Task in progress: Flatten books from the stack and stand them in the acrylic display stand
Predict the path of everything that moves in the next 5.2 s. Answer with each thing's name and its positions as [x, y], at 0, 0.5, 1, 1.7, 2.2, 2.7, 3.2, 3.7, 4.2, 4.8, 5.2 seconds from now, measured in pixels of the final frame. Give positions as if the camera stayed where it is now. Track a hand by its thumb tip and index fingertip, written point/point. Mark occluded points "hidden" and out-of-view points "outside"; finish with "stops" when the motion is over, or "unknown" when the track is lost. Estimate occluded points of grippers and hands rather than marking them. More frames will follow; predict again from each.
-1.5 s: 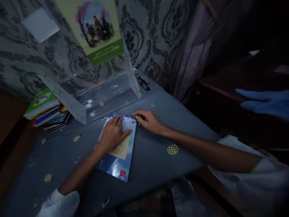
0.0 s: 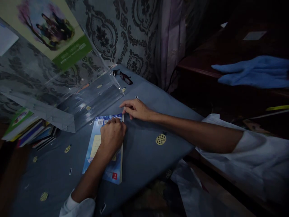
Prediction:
left hand: [120, 122]/[118, 124] [121, 122]/[118, 124] [121, 122]/[118, 124] [121, 122]/[118, 124] [121, 122]/[118, 124] [121, 123]/[118, 124] [122, 123]/[118, 123] [121, 122]/[117, 123] [101, 123]/[102, 117] [118, 123]/[124, 116] [117, 124]/[125, 117]
right hand: [125, 109]/[118, 109] [125, 110]/[118, 110] [126, 110]/[119, 110] [126, 109]/[119, 109] [125, 108]/[118, 108] [124, 110]/[118, 110] [124, 112]/[120, 113] [124, 113]/[120, 115] [124, 113]/[120, 114] stops

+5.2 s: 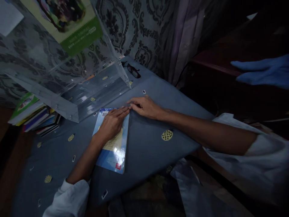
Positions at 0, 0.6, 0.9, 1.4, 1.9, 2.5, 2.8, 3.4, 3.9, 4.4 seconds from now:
left hand: [122, 117]/[131, 111] [120, 117]/[131, 110] [120, 113]/[128, 106] [118, 121]/[129, 114] [126, 166]/[132, 150] [132, 158]/[134, 146] [130, 157]/[133, 147] [129, 156]/[133, 147] [115, 114]/[118, 107] [115, 114]/[117, 109]
right hand: [131, 105]/[126, 105] [130, 104]/[126, 105] [131, 105]/[126, 105] [131, 115]/[124, 113] [134, 141]/[126, 137] [134, 141]/[122, 132] [139, 151]/[127, 143] [140, 163]/[131, 159] [138, 157]/[128, 156] [140, 145]/[133, 145]

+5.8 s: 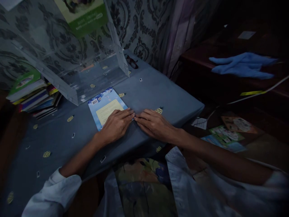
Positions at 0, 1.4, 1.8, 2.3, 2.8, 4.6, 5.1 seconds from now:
blue fairy-tale paperback book: [109, 112] [109, 112] [109, 112] [109, 112] [109, 112] [121, 125] [113, 138]
left hand: [132, 120]/[136, 116] [127, 130]/[133, 125] [111, 141]/[119, 133] [99, 151]/[108, 140] [100, 151]/[107, 143] [119, 156]/[118, 142] unknown
right hand: [137, 122]/[133, 122] [139, 124]/[130, 120] [139, 124]/[130, 121] [140, 129]/[131, 125] [107, 144]/[97, 141] [112, 111]/[106, 105] [113, 143]/[102, 135]

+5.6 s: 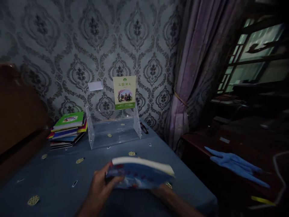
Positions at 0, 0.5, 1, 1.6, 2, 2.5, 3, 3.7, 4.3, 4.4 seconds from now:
blue fairy-tale paperback book: [140, 174] [120, 170] [118, 169] stops
left hand: [122, 174]/[119, 173] [110, 156]/[106, 152] [105, 162]/[105, 156] [110, 154]/[111, 149] [119, 151]/[123, 146] [124, 149]/[128, 145] [124, 149]/[129, 146] [126, 158]/[133, 156] [129, 173]/[136, 169] [129, 175]/[136, 171]
right hand: [136, 164]/[122, 171] [131, 170]/[126, 166] [131, 171]/[128, 162] [126, 167]/[124, 157] [126, 168]/[124, 158] [126, 165]/[124, 155] [126, 158]/[124, 150] [130, 169]/[126, 160] [135, 187]/[129, 175] [135, 191]/[130, 177]

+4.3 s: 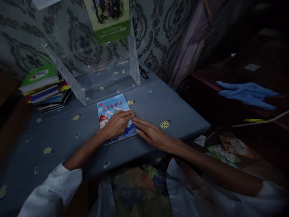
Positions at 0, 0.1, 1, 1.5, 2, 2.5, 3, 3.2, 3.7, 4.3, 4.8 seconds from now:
blue fairy-tale paperback book: [116, 118] [116, 118] [116, 118] [116, 118] [116, 118] [116, 118] [116, 118] [116, 119] [117, 123] [122, 110] [111, 28]
left hand: [129, 120]/[135, 116] [129, 122]/[136, 117] [129, 143]/[138, 133] [110, 157]/[115, 143] [106, 157]/[110, 148] [104, 155]/[109, 144] [105, 147]/[110, 143] [107, 138]/[110, 134] [104, 118]/[101, 110] [111, 94]/[112, 98] outside/[91, 18]
right hand: [135, 130]/[129, 122] [136, 133]/[130, 123] [144, 147]/[134, 137] [143, 145]/[134, 139] [104, 154]/[96, 147] [99, 121]/[95, 121] [116, 104]/[113, 99] [121, 107]/[119, 100] [128, 129]/[125, 113] [131, 112]/[128, 102] [134, 43]/[129, 44]

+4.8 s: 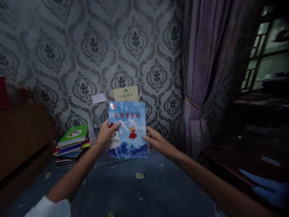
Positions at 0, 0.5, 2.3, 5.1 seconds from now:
blue fairy-tale paperback book: [128, 130] [123, 88] [127, 103] [118, 114]
left hand: [123, 123]/[119, 122] [116, 85]/[116, 86] [120, 96]/[121, 99] [111, 110]/[114, 110]
right hand: [141, 136]/[138, 133] [135, 97]/[135, 94] [137, 101]/[135, 105] unknown

